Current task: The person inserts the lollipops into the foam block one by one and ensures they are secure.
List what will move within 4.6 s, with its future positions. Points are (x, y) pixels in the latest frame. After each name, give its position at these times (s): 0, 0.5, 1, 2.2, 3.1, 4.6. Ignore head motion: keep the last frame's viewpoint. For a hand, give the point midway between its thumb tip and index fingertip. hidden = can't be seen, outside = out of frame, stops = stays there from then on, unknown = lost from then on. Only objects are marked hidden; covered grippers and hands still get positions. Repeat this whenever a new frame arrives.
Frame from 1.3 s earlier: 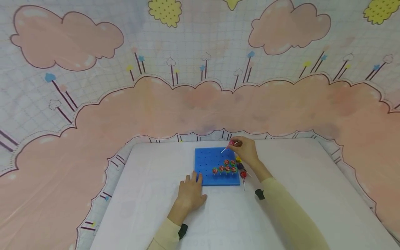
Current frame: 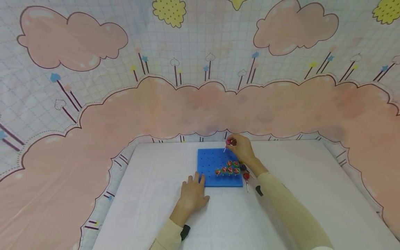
right hand: (223, 143) (222, 143) (220, 145) (222, 146) (234, 155) (236, 156)

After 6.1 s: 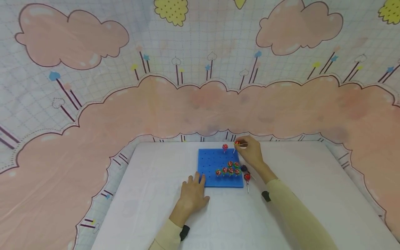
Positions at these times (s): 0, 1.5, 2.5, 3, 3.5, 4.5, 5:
dark purple lollipop: (244, 168) (244, 168) (244, 168) (244, 168) (244, 168) (244, 164) (243, 153)
right hand: (232, 143) (228, 147) (236, 154) (238, 163) (238, 167) (238, 164) (238, 153)

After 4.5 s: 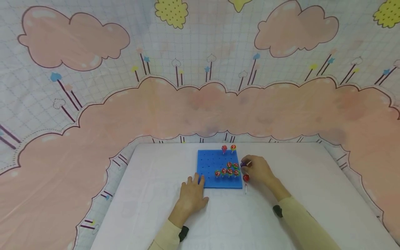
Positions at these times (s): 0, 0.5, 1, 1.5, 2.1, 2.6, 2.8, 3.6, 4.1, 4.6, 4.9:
dark purple lollipop: (243, 165) (242, 154) (237, 147) (232, 149) (229, 151) (227, 152) stops
right hand: (238, 165) (237, 154) (233, 148) (228, 149) (223, 152) (222, 153) (222, 153) (221, 153) (227, 153) (236, 160) (238, 170)

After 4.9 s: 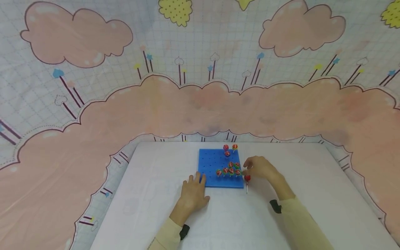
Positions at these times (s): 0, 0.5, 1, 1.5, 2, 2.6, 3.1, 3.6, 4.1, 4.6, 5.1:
red lollipop: (247, 178) (247, 178) (249, 178) (249, 172) (249, 165) (247, 150) (240, 150) (238, 149) (237, 149) stops
right hand: (239, 170) (241, 177) (242, 179) (243, 174) (242, 163) (241, 151) (236, 150) (233, 150) (231, 150) stops

